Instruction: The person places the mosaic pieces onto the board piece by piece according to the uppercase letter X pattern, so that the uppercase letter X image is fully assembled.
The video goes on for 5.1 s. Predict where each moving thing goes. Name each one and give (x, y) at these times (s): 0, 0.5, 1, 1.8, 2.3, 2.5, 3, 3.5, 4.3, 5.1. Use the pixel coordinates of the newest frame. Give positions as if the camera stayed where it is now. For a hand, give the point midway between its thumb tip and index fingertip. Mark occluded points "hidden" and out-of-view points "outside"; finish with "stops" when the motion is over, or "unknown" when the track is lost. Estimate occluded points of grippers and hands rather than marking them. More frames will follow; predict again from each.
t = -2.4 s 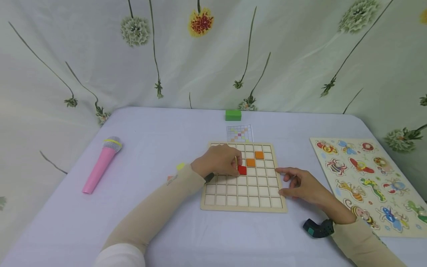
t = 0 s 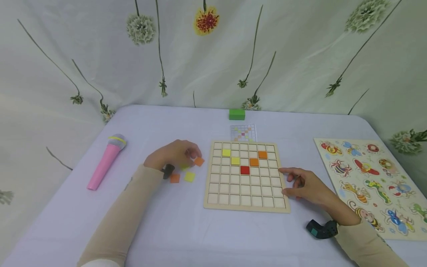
orange square tile: (199, 162) (200, 159) (213, 165) (231, 175) (234, 178) stops
left hand: (187, 161) (189, 161) (204, 166) (219, 176) (223, 178) (223, 179) (221, 176) (199, 160) (174, 164) (175, 161)

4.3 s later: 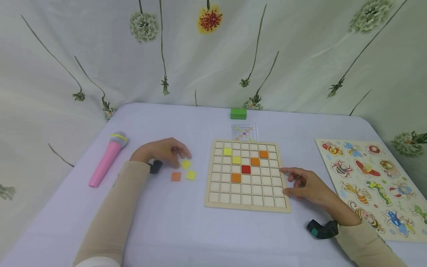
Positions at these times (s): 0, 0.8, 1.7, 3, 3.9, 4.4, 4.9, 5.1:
yellow square tile: (186, 164) (187, 160) (203, 154) (248, 173) (256, 178) stops
left hand: (175, 162) (176, 160) (192, 156) (239, 175) (245, 178) (245, 180) (228, 178) (218, 173)

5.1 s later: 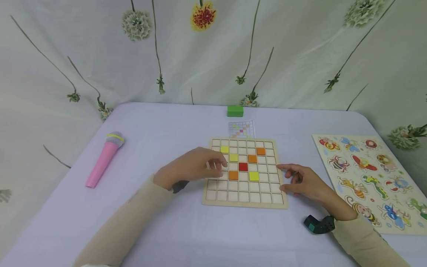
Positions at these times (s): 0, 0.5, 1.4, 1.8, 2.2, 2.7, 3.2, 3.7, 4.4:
orange square tile: (173, 175) (173, 175) (175, 175) (177, 160) (188, 151) (212, 166) (222, 181) (222, 185) (222, 185)
left hand: (214, 171) (183, 160) (165, 174) (167, 161) (178, 154) (202, 168) (211, 182) (210, 187) (210, 186)

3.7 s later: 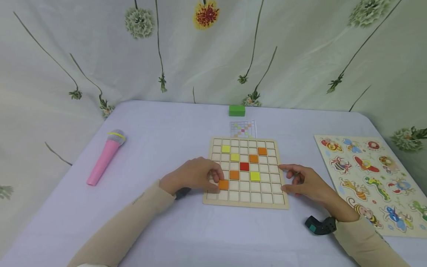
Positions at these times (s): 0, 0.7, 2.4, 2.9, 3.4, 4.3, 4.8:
yellow square tile: hidden hidden (191, 171) (198, 162) (219, 162) (258, 182) (264, 185)
left hand: (211, 187) (211, 185) (178, 171) (185, 163) (207, 164) (244, 182) (250, 185)

